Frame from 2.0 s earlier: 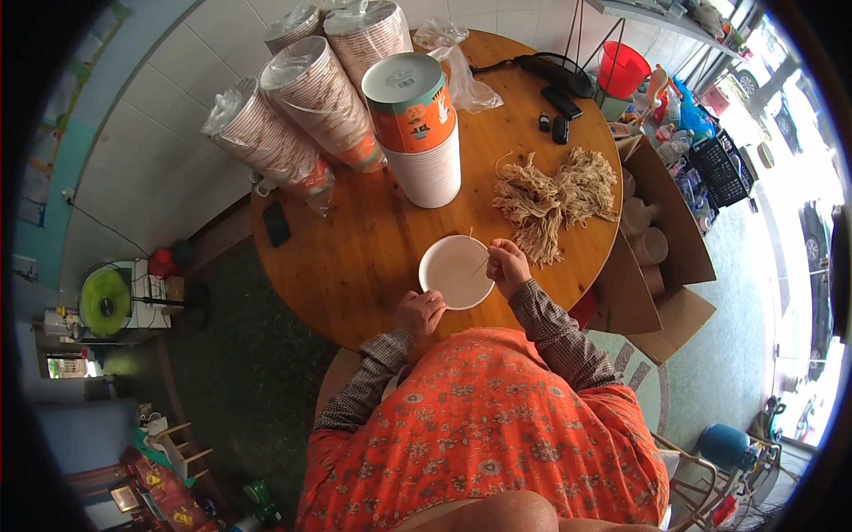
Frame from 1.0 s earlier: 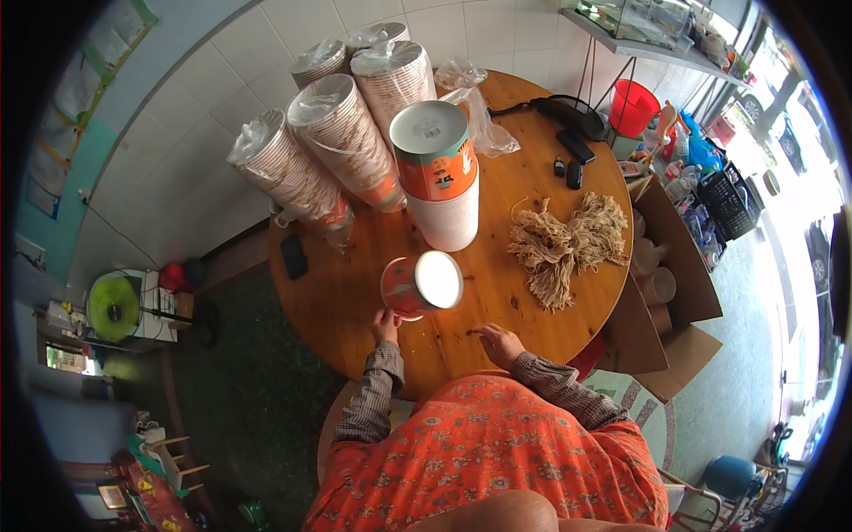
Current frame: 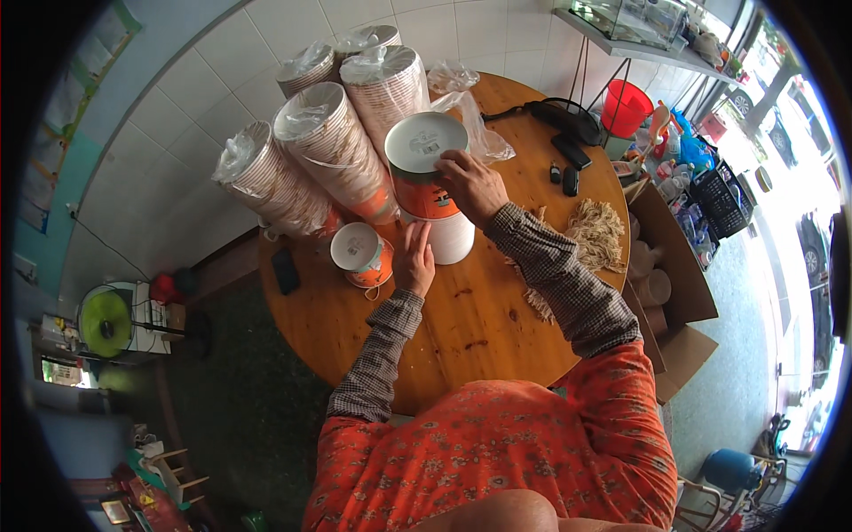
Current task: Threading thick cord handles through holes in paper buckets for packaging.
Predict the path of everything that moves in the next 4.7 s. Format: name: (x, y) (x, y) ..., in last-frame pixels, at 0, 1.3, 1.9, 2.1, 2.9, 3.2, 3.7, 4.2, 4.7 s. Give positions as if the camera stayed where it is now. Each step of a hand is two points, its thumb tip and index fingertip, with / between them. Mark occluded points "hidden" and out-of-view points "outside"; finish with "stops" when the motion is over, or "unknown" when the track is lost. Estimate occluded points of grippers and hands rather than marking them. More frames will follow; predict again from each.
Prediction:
orange printed paper bucket: (426, 164) (474, 347) (455, 354) (455, 351) (464, 349) stops
beige cord handle: hidden hidden hidden hidden (470, 347) (473, 369) (483, 362) (476, 350) (480, 360)
left hand: (427, 245)/(426, 222) (466, 386)/(463, 351) (444, 384)/(437, 370) (445, 384)/(437, 370) (459, 362)/(466, 370) (462, 365)/(466, 374) (468, 357)/(466, 370) (449, 347)/(458, 360) (468, 356)/(464, 366)
right hand: (440, 183)/(439, 164) (487, 331)/(487, 335) (507, 219)/(509, 222) (479, 256)/(483, 257) (461, 388)/(458, 377) (487, 370)/(483, 359) (503, 371)/(496, 363) (495, 356)/(494, 353) (493, 364)/(492, 361)

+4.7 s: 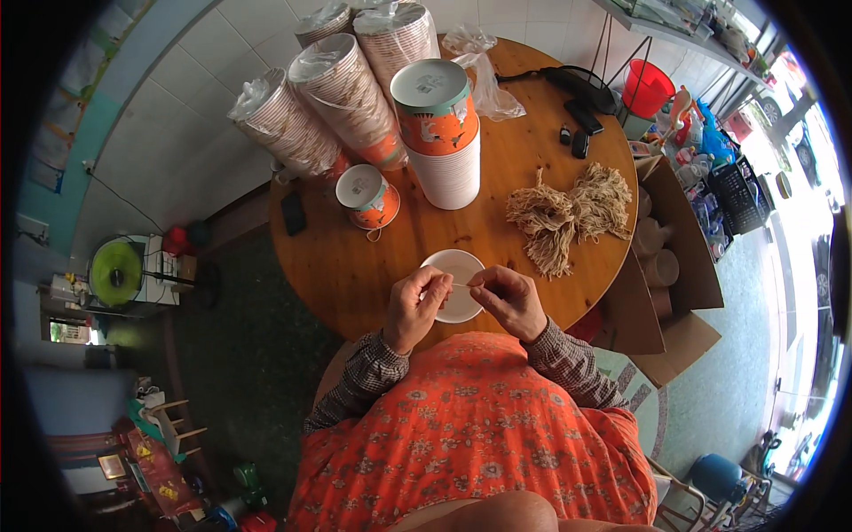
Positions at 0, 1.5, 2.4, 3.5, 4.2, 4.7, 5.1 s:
orange printed paper bucket: (454, 283) (463, 248) (459, 244) (451, 275) (448, 289) stops
beige cord handle: (461, 285) (497, 261) (490, 252) (507, 265) (502, 268) (509, 277) (493, 284)
left hand: (448, 277)/(445, 289) (430, 274)/(432, 260) (431, 293)/(437, 285) (453, 313)/(461, 308) (477, 296)/(476, 292) (463, 284)/(467, 286) (484, 290)/(486, 287)
right hand: (474, 291)/(474, 288) (502, 265)/(503, 260) (499, 256)/(504, 249) (485, 283)/(485, 285) (477, 287)/(482, 292) (481, 301)/(483, 299) (493, 289)/(495, 280)

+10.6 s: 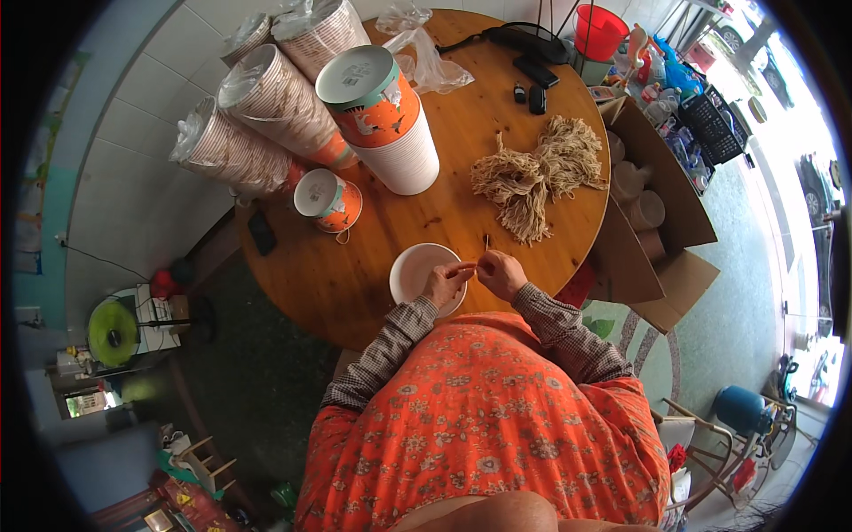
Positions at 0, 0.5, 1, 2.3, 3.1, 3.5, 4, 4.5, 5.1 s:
orange printed paper bucket: (426, 278) (426, 278) (426, 278) (443, 274) (436, 238) (463, 238) (455, 252) stops
beige cord handle: (475, 266) (474, 266) (468, 276) (496, 284) (476, 259) (463, 263) (452, 265) (448, 257) (460, 268)
left hand: (470, 272)/(472, 269) (468, 273)/(469, 270) (466, 279)/(465, 276) (439, 313)/(439, 314) (458, 268)/(470, 265) (458, 265)/(469, 269) (445, 261)/(452, 259) (447, 257)/(451, 253) (459, 255)/(455, 271)
right hand: (481, 269)/(484, 266) (479, 261)/(475, 260) (473, 278)/(477, 276) (499, 270)/(502, 266) (473, 220)/(470, 227) (473, 239)/(469, 243) (484, 258)/(481, 256) (463, 253)/(457, 253) (466, 268)/(466, 270)

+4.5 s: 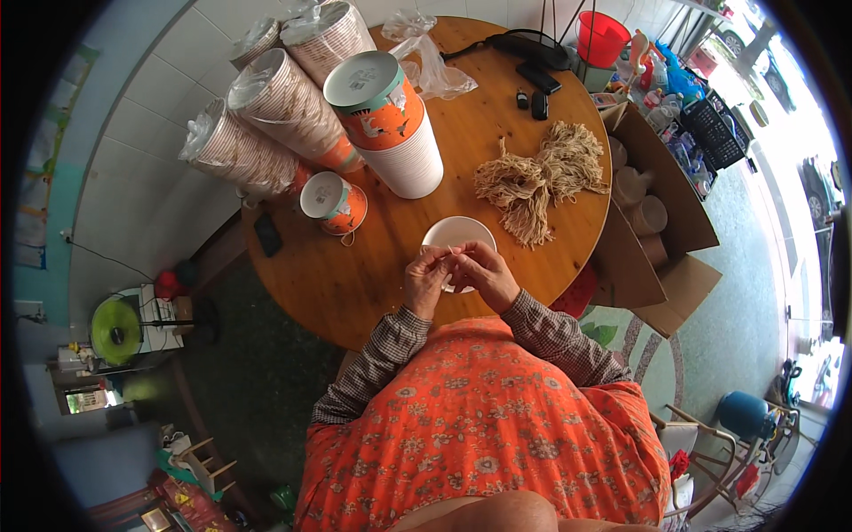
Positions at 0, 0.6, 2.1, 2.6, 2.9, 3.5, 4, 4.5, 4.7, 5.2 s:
orange printed paper bucket: (458, 247) (458, 247) (465, 223) (461, 212) (462, 214) (455, 245) (453, 248) (411, 215) (468, 253) (459, 246)
beige cord handle: (451, 257) (463, 267) (442, 271) (428, 274) (426, 274) (423, 294) (421, 311) (446, 276) (442, 281) (430, 294)
left hand: (450, 256)/(454, 253) (462, 254)/(458, 270) (444, 255)/(442, 252) (415, 259)/(421, 249) (411, 262)/(416, 250) (415, 280)/(420, 234) (419, 268)/(419, 236) (434, 271)/(441, 249) (431, 281)/(435, 247) (429, 273)/(434, 263)
right hand: (465, 253)/(460, 252) (469, 267)/(469, 269) (453, 298)/(451, 294) (432, 310)/(430, 308) (433, 308)/(434, 308) (441, 306)/(438, 301) (439, 312)/(439, 309) (453, 308)/(455, 307) (448, 309)/(443, 302) (443, 330)/(440, 322)

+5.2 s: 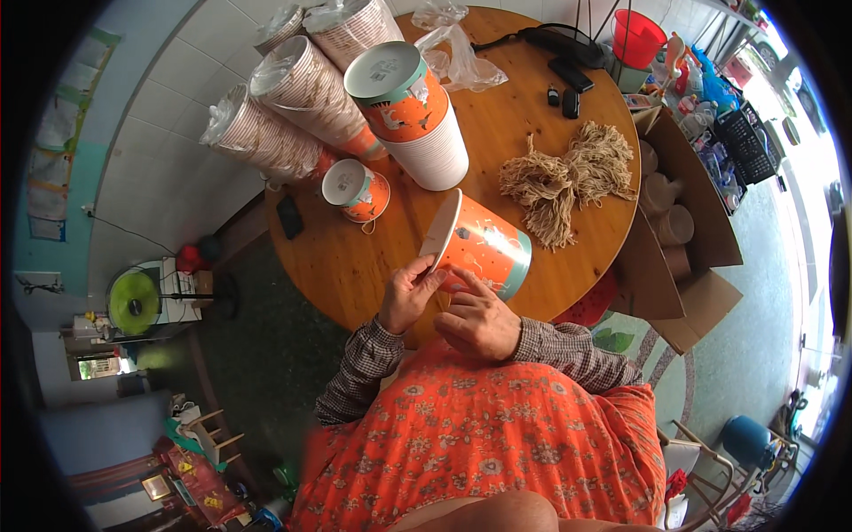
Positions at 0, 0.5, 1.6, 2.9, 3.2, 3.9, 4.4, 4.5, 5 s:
orange printed paper bucket: (474, 247) (454, 240) (446, 234) (454, 238) (448, 226) (459, 228) (458, 225) (457, 227) (464, 231)
beige cord handle: (441, 293) (440, 293) (444, 287) (446, 270) (449, 275) (441, 292) (442, 295) (444, 294) (461, 257)
left hand: (442, 271)/(449, 261) (443, 276)/(448, 256) (440, 275)/(445, 257) (440, 266)/(436, 260) (443, 273)/(436, 269) (444, 265)/(440, 243) (451, 268)/(447, 245) (452, 269)/(449, 248) (445, 266)/(441, 260)
right hand: (450, 330)/(448, 322) (453, 311)/(449, 304) (450, 311)/(449, 308) (458, 273)/(462, 266) (460, 284)/(464, 275) (454, 301)/(454, 296) (453, 300)/(451, 292) (454, 298)/(452, 290) (474, 267)/(479, 262)

